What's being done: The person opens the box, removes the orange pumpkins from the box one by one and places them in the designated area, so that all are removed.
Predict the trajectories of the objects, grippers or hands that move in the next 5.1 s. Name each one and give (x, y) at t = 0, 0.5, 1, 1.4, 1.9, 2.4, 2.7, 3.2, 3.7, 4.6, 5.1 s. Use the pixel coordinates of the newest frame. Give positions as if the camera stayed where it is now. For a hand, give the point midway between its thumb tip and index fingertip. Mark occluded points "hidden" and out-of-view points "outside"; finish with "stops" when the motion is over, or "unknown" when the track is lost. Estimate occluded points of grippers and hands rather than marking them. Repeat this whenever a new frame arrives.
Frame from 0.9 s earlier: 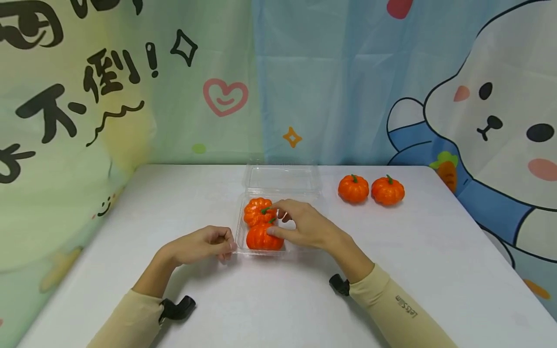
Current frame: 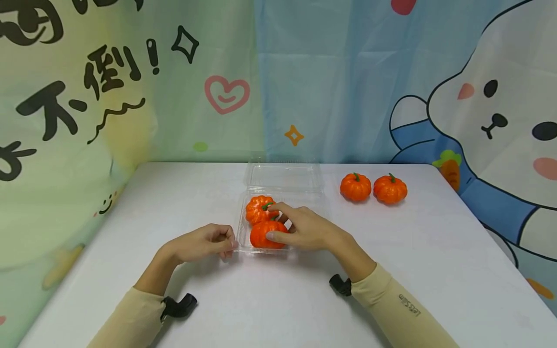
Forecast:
orange toy pumpkin: (268, 235) (282, 223) (302, 206) (322, 194) (351, 184) (373, 179) (390, 176) (412, 176) (425, 178) (423, 189) (425, 192)
right hand: (275, 223) (291, 214) (313, 200) (331, 195) (358, 188) (379, 183) (394, 180) (415, 179) (429, 179) (430, 189) (430, 193)

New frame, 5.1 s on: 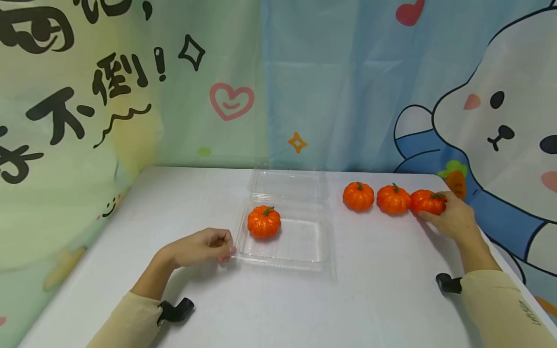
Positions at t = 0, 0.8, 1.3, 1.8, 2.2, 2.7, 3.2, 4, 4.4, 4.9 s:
right hand: (434, 203) (429, 199) (415, 185) (383, 183) (352, 186) (325, 194) (303, 204) (286, 215) (284, 221) (278, 225)

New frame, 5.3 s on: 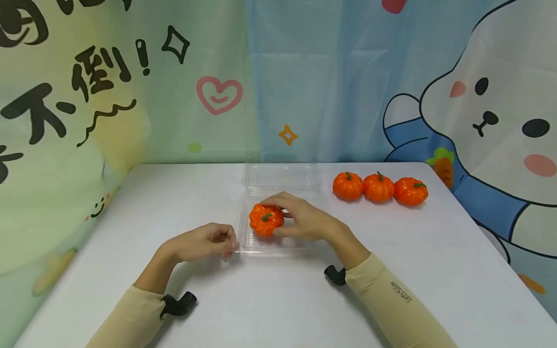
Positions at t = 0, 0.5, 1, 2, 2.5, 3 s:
orange toy pumpkin: (266, 219) (283, 206) (309, 184) (370, 175) (409, 174) (439, 177)
right hand: (275, 216) (293, 206) (322, 187) (378, 179) (416, 176) (449, 178)

